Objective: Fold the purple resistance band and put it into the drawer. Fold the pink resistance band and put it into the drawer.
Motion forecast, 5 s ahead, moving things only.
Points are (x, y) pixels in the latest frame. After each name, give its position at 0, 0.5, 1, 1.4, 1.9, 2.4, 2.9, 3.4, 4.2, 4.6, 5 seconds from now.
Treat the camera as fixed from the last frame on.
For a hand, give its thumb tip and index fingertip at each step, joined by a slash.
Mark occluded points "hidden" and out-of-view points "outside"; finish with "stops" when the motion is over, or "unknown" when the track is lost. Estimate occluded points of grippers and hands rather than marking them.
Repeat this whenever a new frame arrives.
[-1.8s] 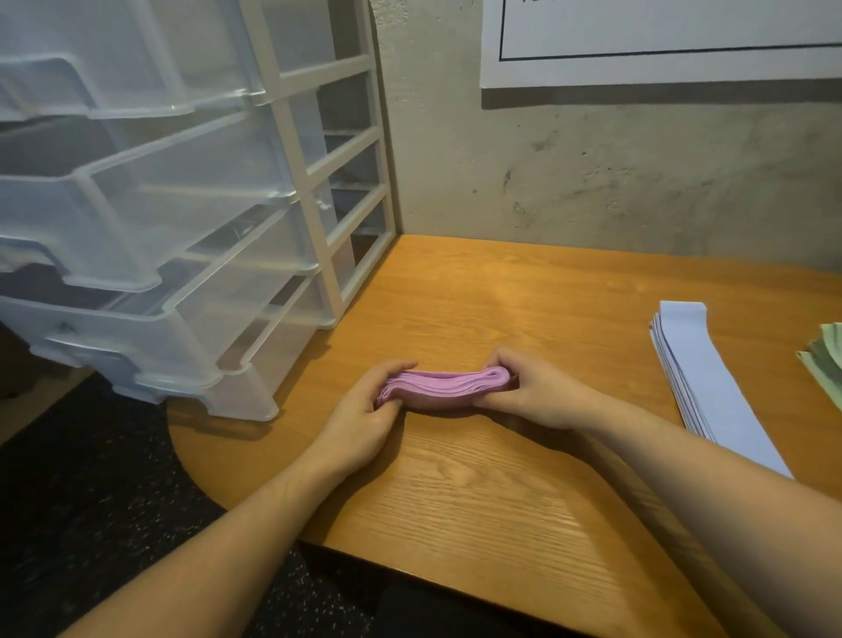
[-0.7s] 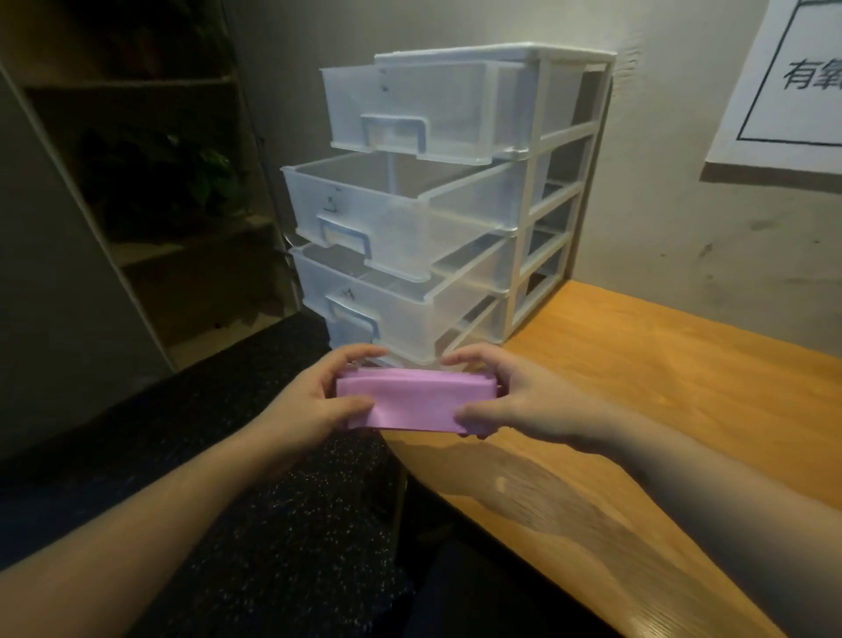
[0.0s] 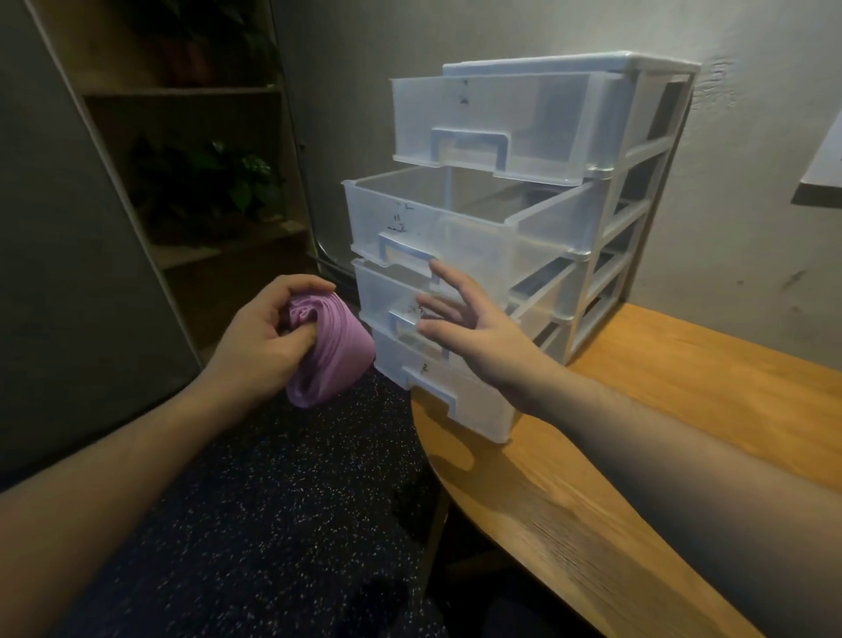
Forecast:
purple resistance band stack: (329, 347) (402, 311) (459, 307) (448, 319) (449, 344) (450, 363) (449, 375) stops
clear plastic drawer: (447, 313) (475, 299) (495, 298) stops
left hand: (317, 327)/(335, 288) (392, 285)/(394, 250) (444, 295)/(445, 273) (428, 311)/(431, 290) (421, 333)/(447, 308) (429, 345)/(443, 339) (423, 355)/(436, 343) (453, 331)/(458, 325) (811, 506)/(819, 473) outside outside
right hand: (415, 323)/(427, 258) (456, 295)/(463, 258) (443, 351)/(461, 279) (453, 346)/(464, 289) (470, 359)/(467, 317) (474, 373)/(467, 361) (469, 379)/(465, 373) (472, 364)/(466, 346) outside outside outside

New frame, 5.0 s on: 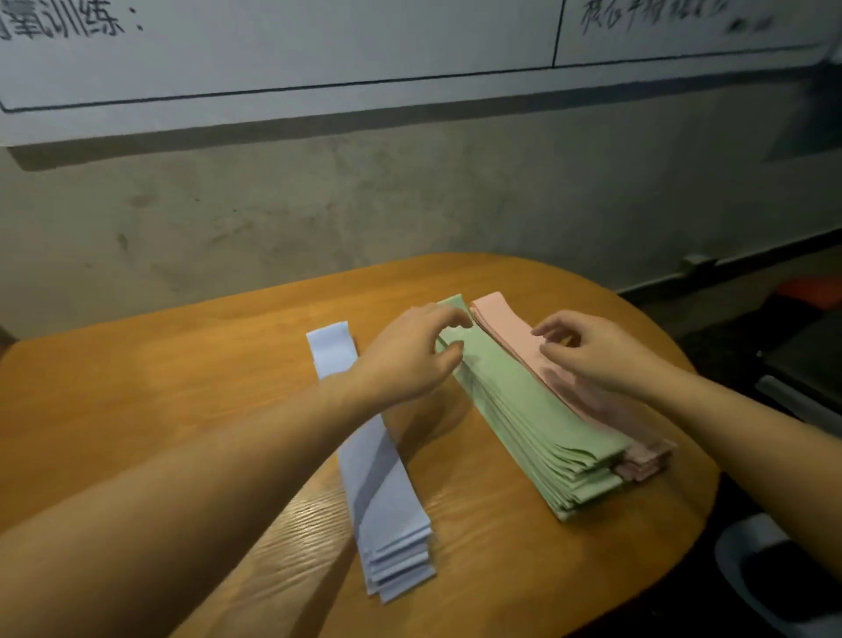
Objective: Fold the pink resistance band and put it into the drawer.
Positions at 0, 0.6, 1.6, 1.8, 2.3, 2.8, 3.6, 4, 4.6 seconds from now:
pink resistance band stack: (559, 375) (563, 383) (574, 383) (581, 370) (621, 336) (502, 278) (143, 459) (109, 476) (14, 519)
left hand: (460, 343)/(469, 323) (513, 309)/(514, 271) (530, 297)/(535, 289) (549, 278)/(552, 266) (601, 226)/(607, 204) (393, 241)/(379, 230) (58, 474)/(56, 453) (28, 496)/(31, 471) outside/(32, 469)
right hand: (539, 347)/(531, 335) (566, 374)/(572, 370) (569, 370)/(581, 343) (574, 373)/(574, 352) (590, 356)/(593, 349) (584, 309)/(585, 302) (205, 374)/(215, 335) (133, 382)/(161, 342) outside

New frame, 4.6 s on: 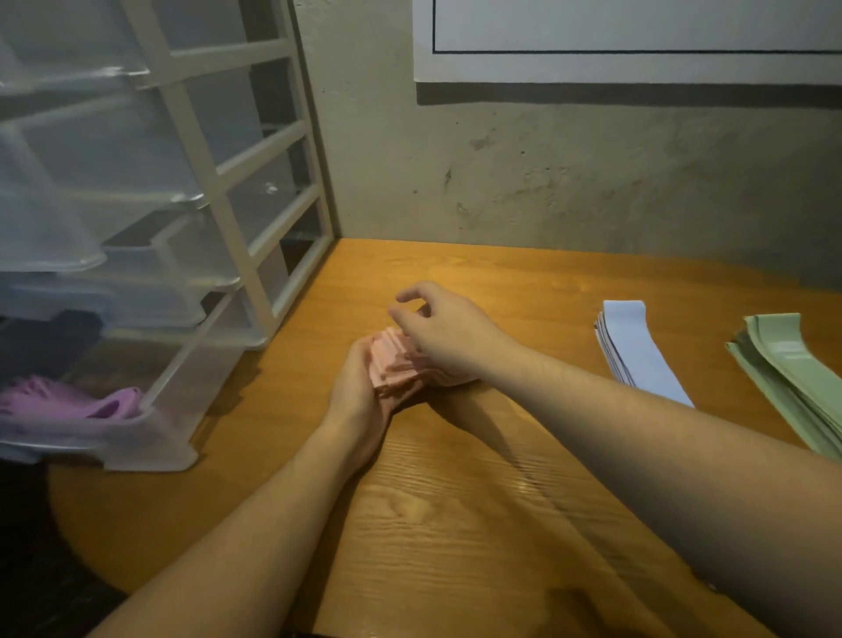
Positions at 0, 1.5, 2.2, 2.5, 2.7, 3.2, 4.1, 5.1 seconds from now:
pink resistance band stack: (408, 367) (424, 389) (425, 394) (422, 395) (424, 395) (406, 379) outside outside
clear plastic drawer: (125, 270) (125, 270) (125, 270) (125, 270) (125, 270) (125, 270) (125, 270) (107, 317)
left hand: (379, 337)/(406, 336) (409, 416)/(409, 362) (403, 416)/(397, 353) (405, 422)/(398, 380) (419, 423)/(392, 391) (383, 403)/(388, 345) outside outside
right hand: (390, 303)/(395, 293) (439, 409)/(442, 338) (463, 412)/(463, 380) (454, 423)/(458, 383) (454, 420)/(450, 377) (437, 400)/(441, 362) outside (22, 289)/(8, 279)

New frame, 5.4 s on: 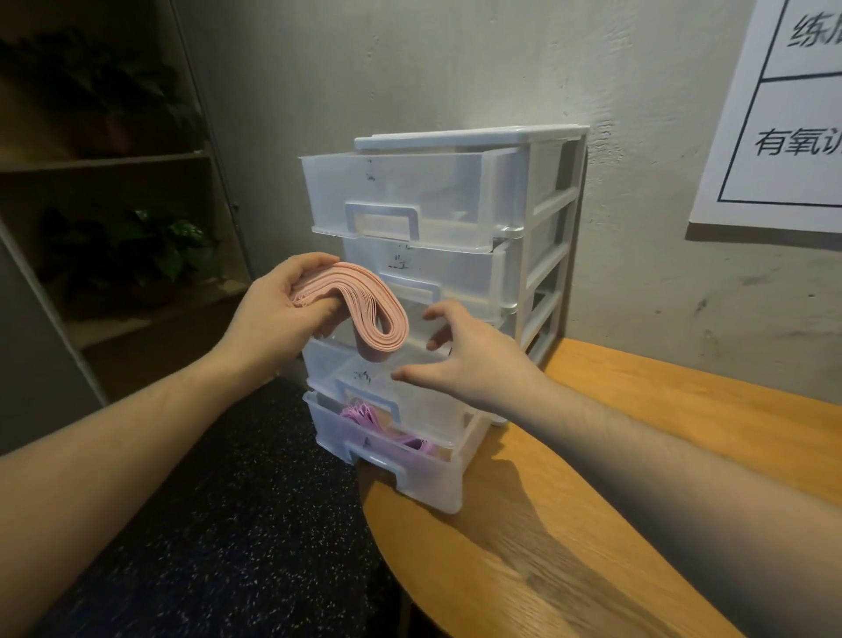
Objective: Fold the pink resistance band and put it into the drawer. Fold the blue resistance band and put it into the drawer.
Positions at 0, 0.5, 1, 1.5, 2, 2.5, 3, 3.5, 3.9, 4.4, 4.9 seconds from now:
pink resistance band stack: (360, 300) (393, 321) (398, 360) (403, 361) (400, 361) (400, 361) (400, 361) hidden hidden hidden hidden
left hand: (344, 297)/(338, 257) (378, 322)/(387, 292) (383, 372)/(397, 341) (390, 357)/(401, 335) (409, 333)/(416, 323) (549, 365)/(562, 355) outside outside outside outside outside
right hand: (386, 371)/(421, 309) (409, 337)/(419, 325) (419, 363)/(439, 363) (405, 371)/(418, 335) (423, 334)/(423, 327) (586, 368)/(573, 365) outside outside outside outside outside

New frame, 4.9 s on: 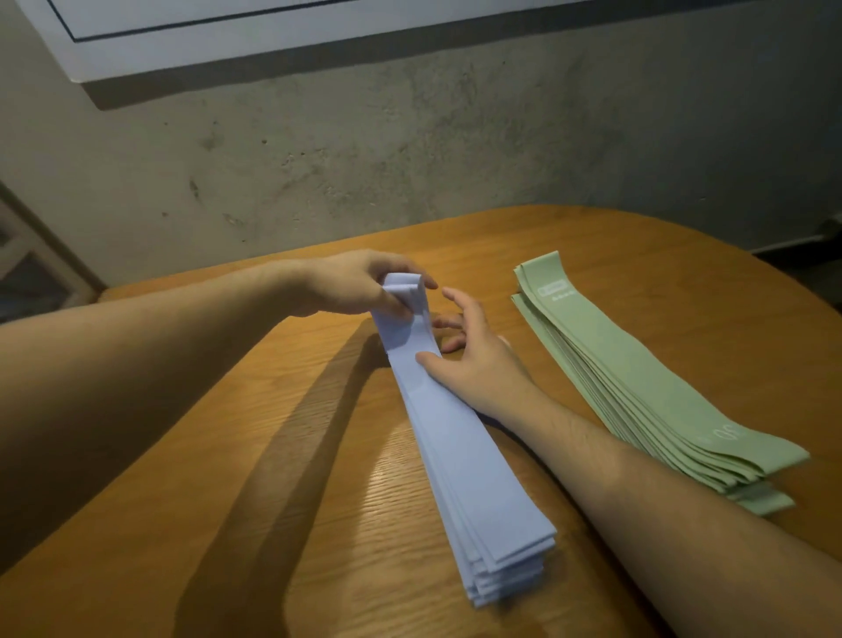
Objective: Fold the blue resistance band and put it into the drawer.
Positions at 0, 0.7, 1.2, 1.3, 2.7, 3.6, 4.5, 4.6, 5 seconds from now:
blue resistance band stack: (455, 441) (395, 446) (323, 437) (324, 435) (285, 430) (258, 434) (175, 463) (150, 471) (128, 466)
left hand: (408, 312)/(433, 288) (293, 355)/(294, 338) (225, 460)/(236, 407) (234, 451)/(236, 408) (182, 462)/(168, 432) (159, 456)/(163, 430) (192, 447)/(185, 423) (190, 447)/(185, 422) (184, 443)/(181, 422)
right hand: (412, 352)/(439, 284) (398, 423)/(394, 406) (368, 430)/(339, 378) (374, 445)/(351, 373) (426, 404)/(421, 363) (410, 365)/(419, 334) (189, 377)/(176, 284) (158, 403)/(132, 314) (166, 420)/(137, 336)

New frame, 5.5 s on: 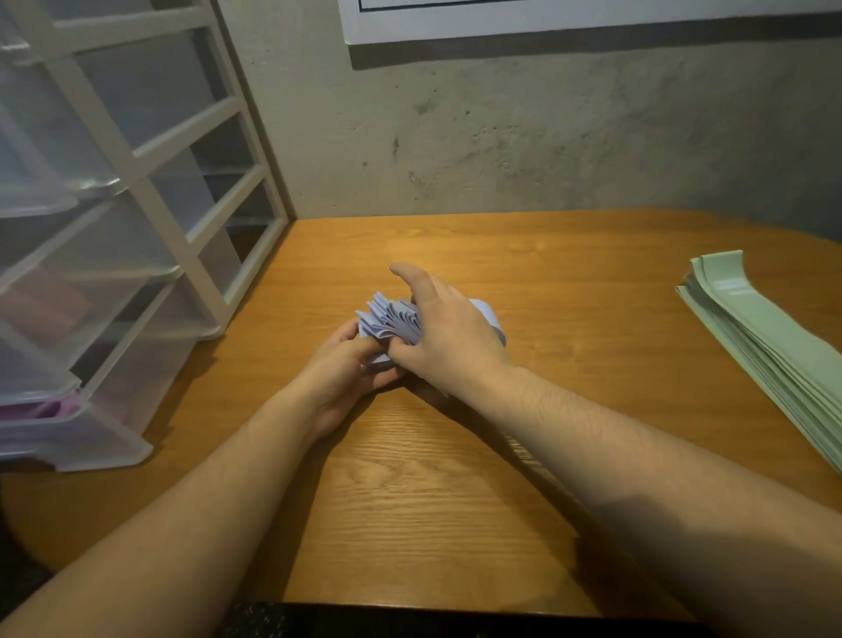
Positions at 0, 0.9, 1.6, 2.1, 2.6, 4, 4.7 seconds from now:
blue resistance band stack: (410, 329) (408, 342) (439, 368) (442, 371) (441, 368) outside outside
left hand: (399, 340)/(407, 317) (411, 333)/(399, 326) (415, 399)/(410, 321) (414, 404)/(428, 360) (418, 402)/(423, 357) outside outside
right hand: (391, 336)/(392, 262) (448, 333)/(431, 303) (463, 398)/(466, 337) (473, 392)/(465, 341) (469, 395)/(465, 328) outside outside

